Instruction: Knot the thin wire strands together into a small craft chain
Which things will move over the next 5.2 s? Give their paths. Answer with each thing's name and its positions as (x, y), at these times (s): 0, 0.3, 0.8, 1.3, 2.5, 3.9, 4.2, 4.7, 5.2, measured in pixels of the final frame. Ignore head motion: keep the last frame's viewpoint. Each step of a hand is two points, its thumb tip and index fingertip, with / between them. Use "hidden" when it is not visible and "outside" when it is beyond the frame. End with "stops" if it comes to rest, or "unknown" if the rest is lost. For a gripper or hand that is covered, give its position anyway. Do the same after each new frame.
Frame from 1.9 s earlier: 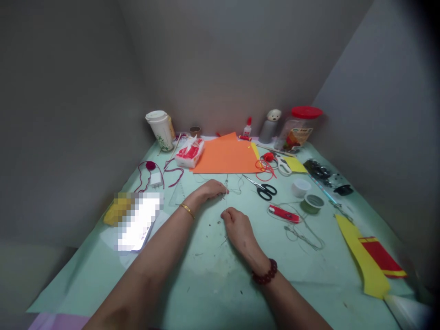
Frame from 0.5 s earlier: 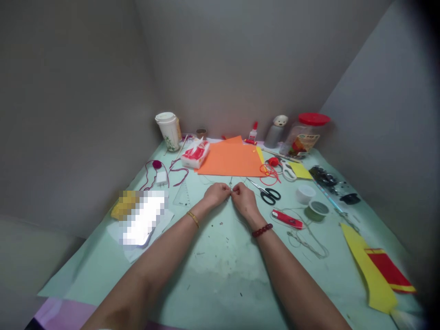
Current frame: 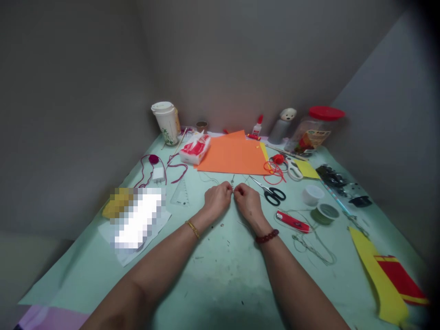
thin green knotted wire strands: (233, 188) (231, 188) (233, 190) (233, 192) (228, 196) (226, 189) stops
right hand: (239, 193)/(236, 195) (238, 192)/(235, 195) (237, 192)/(235, 195) (243, 194)/(240, 196) (229, 205)/(228, 209) (231, 189)/(228, 193) stops

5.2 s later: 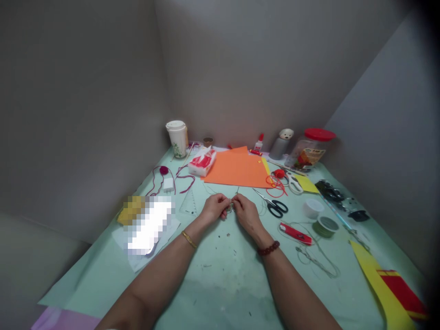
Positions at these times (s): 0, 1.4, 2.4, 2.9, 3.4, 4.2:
left hand: (230, 200)/(228, 205) (230, 204)/(229, 205) (229, 201)/(229, 203) (226, 197)/(224, 199) (222, 179)/(219, 181) (231, 201)/(231, 203)
right hand: (236, 202)/(233, 206) (234, 201)/(230, 205) (228, 205)/(230, 210) (228, 213)/(231, 215) stops

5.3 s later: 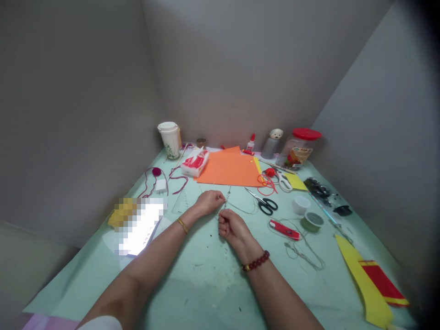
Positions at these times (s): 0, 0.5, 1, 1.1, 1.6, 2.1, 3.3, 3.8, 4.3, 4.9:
right hand: (220, 214)/(224, 214) (219, 213)/(223, 214) (218, 216)/(221, 217) (217, 216)/(219, 217) (224, 207)/(222, 203) (219, 207)/(217, 204) (228, 203)/(227, 205) (226, 200)/(225, 203) stops

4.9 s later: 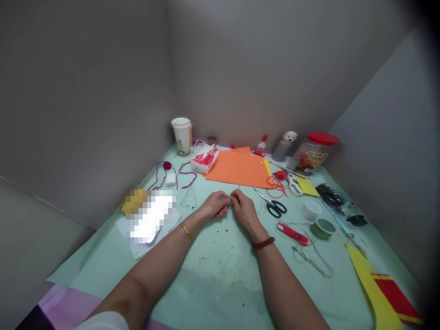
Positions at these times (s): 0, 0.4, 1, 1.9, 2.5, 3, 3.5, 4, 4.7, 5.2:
left hand: (230, 200)/(229, 201) (228, 200)/(228, 200) (228, 199)/(227, 200) (227, 191)/(224, 192) (226, 189)/(227, 192) (229, 199)/(229, 201) (231, 197)/(231, 199) stops
right hand: (233, 198)/(232, 201) (236, 197)/(233, 197) (226, 201)/(229, 206) (226, 208)/(232, 208) stops

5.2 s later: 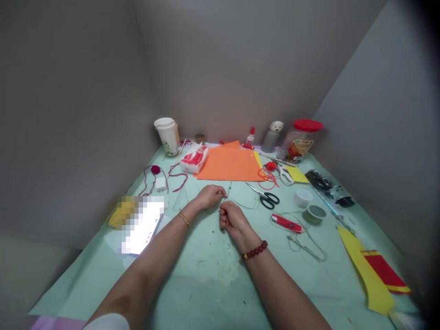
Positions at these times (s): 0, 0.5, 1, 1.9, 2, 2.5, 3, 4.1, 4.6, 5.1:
thin green knotted wire strands: (226, 199) (226, 199) (227, 196) (233, 209) (232, 210) (236, 212) (238, 209) (236, 204) stops
left hand: (222, 195)/(226, 197) (223, 196)/(220, 200) (217, 201)/(215, 202) (232, 208)/(234, 215) (233, 208)/(237, 216) (240, 211)/(243, 214) (238, 208)/(241, 210) (238, 206)/(240, 208) (240, 209)/(239, 211) (239, 207)/(236, 206)
right hand: (221, 207)/(225, 207) (215, 213)/(218, 214) (250, 206)/(247, 206) (241, 213)/(242, 222) (237, 216)/(239, 225) (244, 229)/(245, 239) (253, 215)/(250, 214) (240, 204)/(243, 205) (239, 203)/(243, 200) (239, 202)/(243, 198)

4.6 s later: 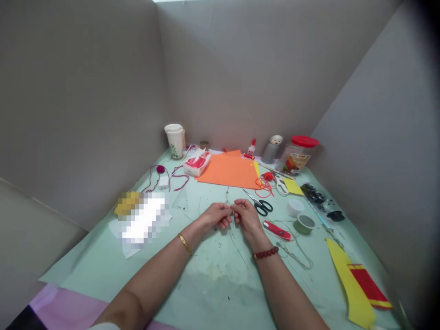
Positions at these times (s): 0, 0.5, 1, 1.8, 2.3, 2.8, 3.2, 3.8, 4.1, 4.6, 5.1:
left hand: (234, 211)/(233, 213) (233, 209)/(231, 209) (233, 212)/(233, 211) (225, 207)/(226, 211) (222, 203)/(223, 207) (230, 203)/(231, 206) (230, 205)/(230, 209) (230, 207)/(229, 213) (230, 206)/(231, 212) (236, 215)/(233, 214) (230, 217)/(229, 220)
right hand: (233, 205)/(237, 203) (233, 204)/(238, 202) (234, 207)/(238, 204) (233, 206)/(236, 207) (237, 204)/(240, 202) (237, 204)/(236, 200) (234, 204)/(237, 201) (236, 207)/(233, 204) (235, 207)/(233, 204) (234, 205)/(235, 202) (241, 194)/(240, 190)

